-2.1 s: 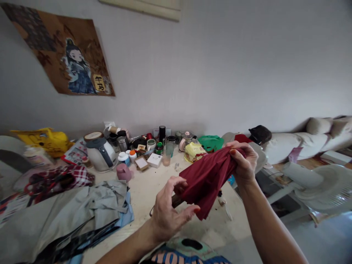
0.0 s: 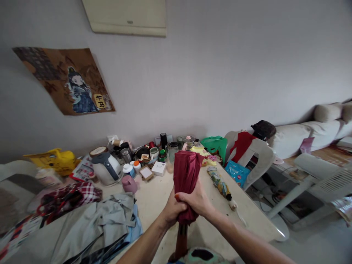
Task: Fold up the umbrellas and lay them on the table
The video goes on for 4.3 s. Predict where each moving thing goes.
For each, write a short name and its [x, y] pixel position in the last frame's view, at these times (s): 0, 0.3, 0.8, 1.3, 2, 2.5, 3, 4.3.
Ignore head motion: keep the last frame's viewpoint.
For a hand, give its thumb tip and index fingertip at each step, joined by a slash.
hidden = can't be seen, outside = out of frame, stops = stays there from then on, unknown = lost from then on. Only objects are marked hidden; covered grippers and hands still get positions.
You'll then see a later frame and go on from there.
maroon folding umbrella: [186, 191] [185, 193] [183, 193] [185, 193] [186, 188] [190, 192] [194, 189] [193, 192]
left hand: [191, 207]/[190, 185] [189, 209]/[187, 188] [189, 226]/[184, 190] [194, 215]/[187, 192] [194, 204]/[180, 187] [198, 213]/[195, 193] [203, 214]/[190, 183] [188, 206]/[203, 203]
right hand: [179, 192]/[185, 175] [179, 196]/[182, 180] [178, 195]/[180, 180] [188, 179]/[196, 163] [179, 179]/[190, 166] [188, 178]/[193, 168] [191, 170]/[197, 165] [195, 164]/[196, 154]

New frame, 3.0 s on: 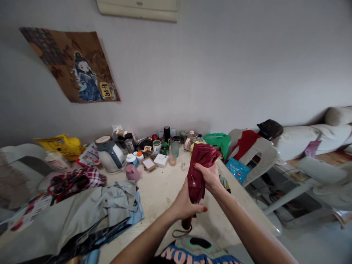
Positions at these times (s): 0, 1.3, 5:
maroon folding umbrella: [197, 180] [196, 183] [187, 195]
left hand: [204, 204]/[192, 175] [190, 195]/[204, 194] [184, 218]/[193, 201]
right hand: [194, 162]/[201, 158] [199, 156]/[201, 147] [191, 192]/[194, 192]

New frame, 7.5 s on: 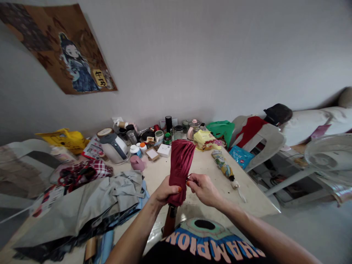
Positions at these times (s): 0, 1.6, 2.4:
maroon folding umbrella: [178, 179] [198, 171] [203, 172]
left hand: [181, 190]/[185, 185] [191, 150]/[187, 147] [200, 158]/[199, 161]

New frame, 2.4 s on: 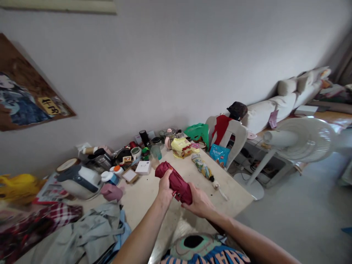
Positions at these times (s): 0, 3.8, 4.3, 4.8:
maroon folding umbrella: [177, 185] hidden [207, 163] [210, 166]
grey umbrella with black lining: [80, 241] outside [107, 240] [160, 210]
left hand: [172, 170]/[172, 173] outside [69, 196]/[64, 200] [155, 185]/[154, 185]

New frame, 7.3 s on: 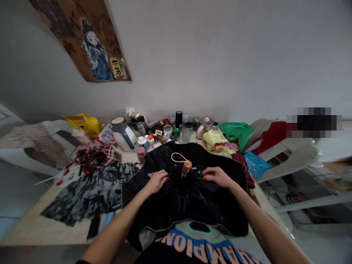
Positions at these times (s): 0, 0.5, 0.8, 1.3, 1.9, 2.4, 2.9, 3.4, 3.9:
grey umbrella with black lining: [186, 191] [181, 189] [182, 188] [185, 188] [183, 185] [185, 183] [189, 183] [192, 184] [191, 187]
left hand: [168, 177]/[169, 181] [163, 176]/[164, 179] [163, 176]/[165, 179] [149, 169]/[142, 157] [124, 182]/[125, 182] [129, 174]/[131, 170] [176, 184]/[173, 163] [190, 188]/[189, 162] [187, 189]/[185, 172]
right hand: [204, 178]/[201, 174] [206, 167]/[202, 168] [211, 168]/[208, 168] [203, 188]/[200, 163] [201, 192]/[201, 167] [201, 187]/[202, 167] [195, 185]/[197, 164] [190, 186]/[188, 166] [218, 187]/[214, 163]

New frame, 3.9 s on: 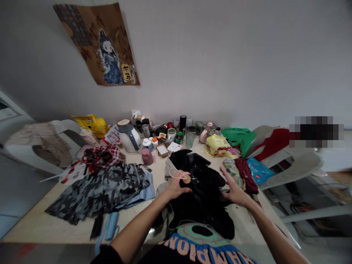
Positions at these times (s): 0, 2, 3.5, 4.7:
grey umbrella with black lining: [195, 189] [187, 187] [183, 199] [186, 195]
left hand: [191, 191]/[189, 175] [184, 187]/[183, 168] [172, 172]/[172, 176] [171, 191]/[170, 188]

